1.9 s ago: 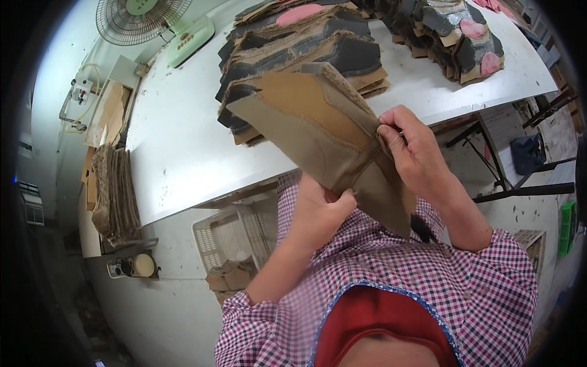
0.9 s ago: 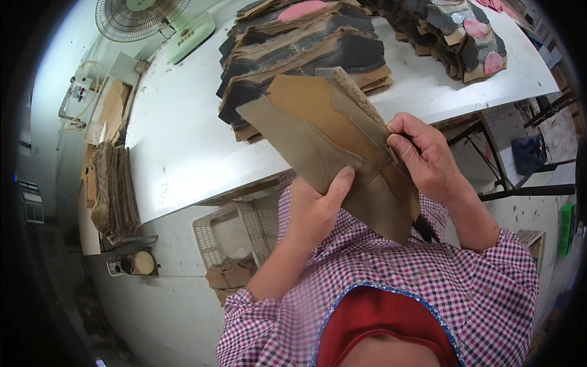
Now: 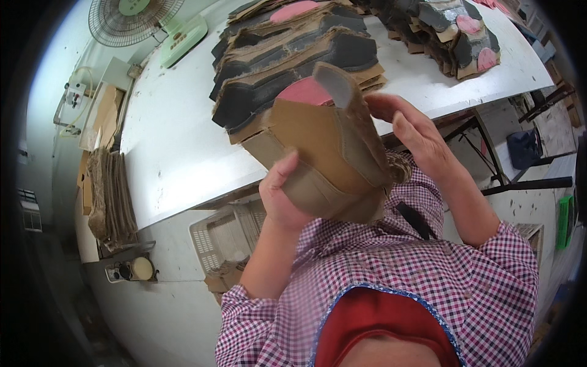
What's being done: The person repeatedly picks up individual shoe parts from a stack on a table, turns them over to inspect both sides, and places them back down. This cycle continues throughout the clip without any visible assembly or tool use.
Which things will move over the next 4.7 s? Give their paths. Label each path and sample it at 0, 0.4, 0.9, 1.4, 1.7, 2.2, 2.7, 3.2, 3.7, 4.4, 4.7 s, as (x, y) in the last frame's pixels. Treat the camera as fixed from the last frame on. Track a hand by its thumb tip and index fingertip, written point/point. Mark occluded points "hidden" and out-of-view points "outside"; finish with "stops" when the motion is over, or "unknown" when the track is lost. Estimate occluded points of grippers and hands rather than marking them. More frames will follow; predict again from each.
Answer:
brown fur-lined shoe upper: (328, 156) (337, 163) (324, 166) (324, 171) (327, 172) (336, 178) (342, 180) (352, 107) (318, 138) (313, 144) (297, 137)
left hand: (283, 157)/(311, 128) (281, 183)/(308, 146) (278, 170)/(299, 133) (283, 186)/(304, 141) (301, 183)/(314, 144) (315, 186)/(333, 156) (322, 188)/(338, 162) (366, 218)/(369, 190) (344, 217)/(346, 183) (333, 210)/(338, 165) (333, 200)/(332, 157)
right hand: (387, 118)/(367, 107) (380, 108)/(366, 106) (383, 132)/(386, 113) (375, 183)/(381, 167) (378, 176)/(386, 163) (376, 166)/(383, 158) (377, 163)/(385, 155) (411, 36)/(389, 34) (388, 148)/(364, 145) (363, 111)/(359, 112) (396, 159)/(402, 137)

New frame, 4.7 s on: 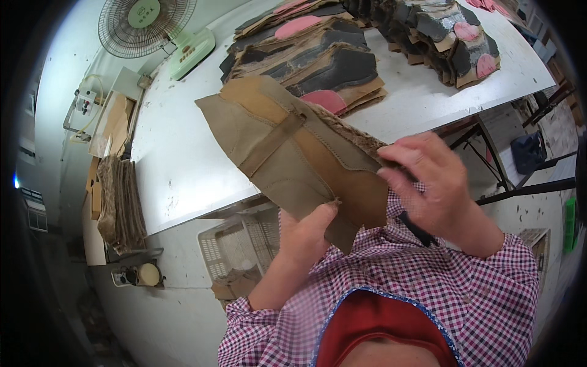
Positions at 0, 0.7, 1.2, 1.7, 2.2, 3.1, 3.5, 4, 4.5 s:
brown fur-lined shoe upper: (298, 151) (294, 140) (286, 133) (296, 123) (309, 124) (342, 135) (194, 125) (328, 108) (338, 129)
left hand: (332, 209)/(331, 169) (336, 212)/(333, 174) (348, 194)/(337, 173) (359, 206)/(349, 183) (371, 210)/(365, 193) (375, 218)/(369, 194) (266, 210)/(244, 186) (256, 160)/(255, 150) (331, 163)/(328, 151)
right hand: (390, 170)/(394, 149) (385, 193)/(390, 180) (378, 181)/(383, 169) (379, 183)/(386, 174) (383, 178)/(387, 170) (382, 75)/(383, 85) (310, 129)/(296, 111) (309, 76)/(297, 68) (320, 156)/(294, 131)

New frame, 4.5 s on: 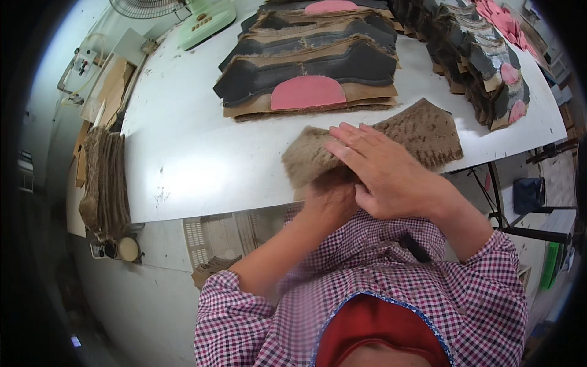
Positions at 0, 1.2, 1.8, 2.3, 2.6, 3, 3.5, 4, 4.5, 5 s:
brown fur-lined shoe upper: (381, 147) (373, 156) (383, 153) (390, 151) (389, 152) (390, 150) (390, 147) (383, 148) (373, 150) (182, 162)
left hand: (361, 179)/(359, 165) (322, 198)/(323, 194) (355, 156)/(362, 136) (365, 168)/(366, 135) (367, 170)/(366, 136) (369, 178)/(372, 145) (395, 173)/(406, 138) (410, 141)/(413, 119) (389, 134)/(378, 123) (163, 160)/(161, 168)
right hand: (361, 175)/(339, 142) (354, 179)/(327, 155) (448, 160)/(437, 132) (440, 132)/(445, 116) (439, 131)/(443, 122) (443, 120)/(446, 121) (436, 119)/(438, 116) (408, 142)/(410, 114) (429, 122)/(435, 97) (445, 117)/(442, 103)

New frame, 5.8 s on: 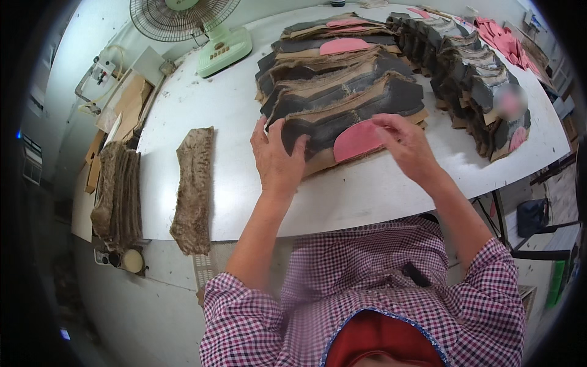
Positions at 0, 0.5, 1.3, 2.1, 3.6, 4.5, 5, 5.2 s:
brown fur-lined shoe upper: (350, 126) (377, 130) (369, 172) (365, 200) (371, 200) (363, 211) (361, 213) (366, 222)
left hand: (302, 138)/(282, 121) (372, 173)/(372, 160) (358, 172)/(379, 159) (352, 230)/(373, 202) (374, 234)/(373, 208) (326, 225)/(344, 190) (322, 207)/(348, 185) (327, 220)/(352, 193)
right hand: (379, 132)/(376, 124) (367, 137)/(367, 133) (413, 218)/(418, 166) (383, 196)/(374, 197) (425, 206)/(423, 203) (420, 224)/(420, 222) (422, 195)/(407, 172) (412, 170)/(380, 171)

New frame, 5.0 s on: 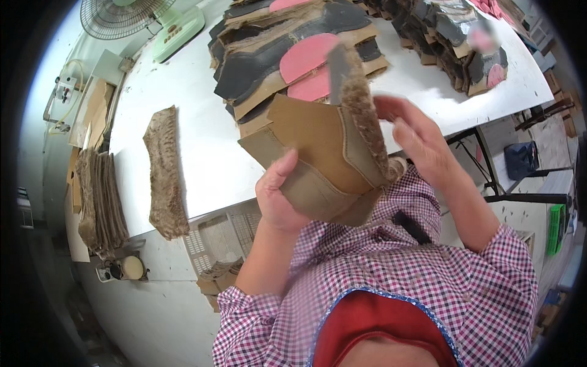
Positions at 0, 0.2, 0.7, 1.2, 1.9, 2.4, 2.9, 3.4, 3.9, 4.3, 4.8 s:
brown fur-lined shoe upper: (330, 158) (337, 166) (336, 172) (317, 169) (321, 176) (328, 183) (339, 186) (349, 187) (355, 116) (333, 149) (322, 144)
left hand: (282, 154)/(309, 128) (290, 167)/(315, 136) (288, 165)/(315, 139) (270, 170)/(300, 138) (289, 175)/(303, 144) (299, 182)/(319, 154) (315, 183)/(336, 158) (324, 182)/(342, 158) (350, 221)/(364, 184) (349, 221)/(357, 185) (350, 226)/(352, 177)
right hand: (393, 124)/(374, 105) (378, 100)/(342, 107) (360, 117)/(353, 115) (370, 174)/(378, 150) (367, 181)/(375, 166) (369, 184)/(379, 177) (375, 184)/(383, 174) (377, 169)/(395, 169) (404, 50)/(393, 60) (375, 140)/(355, 150) (372, 130)/(369, 141)

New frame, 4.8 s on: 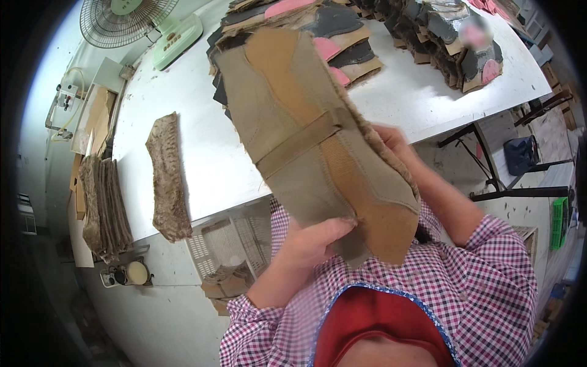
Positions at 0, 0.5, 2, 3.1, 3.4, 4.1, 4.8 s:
brown fur-lined shoe upper: (316, 147) (297, 151) (300, 130) (349, 133) (363, 132) (338, 132) (335, 151)
left hand: (344, 224)/(346, 177) (319, 199)/(315, 163) (349, 190)/(337, 170) (385, 202)/(376, 182) (391, 211)/(385, 189) (307, 177)/(297, 155) (251, 142)/(270, 136)
right hand: (365, 131)/(363, 142) (398, 152)/(400, 130) (371, 176)/(382, 172) (396, 131)/(391, 133) (422, 84)/(412, 82) (398, 54)/(391, 88) (355, 162)/(334, 144)

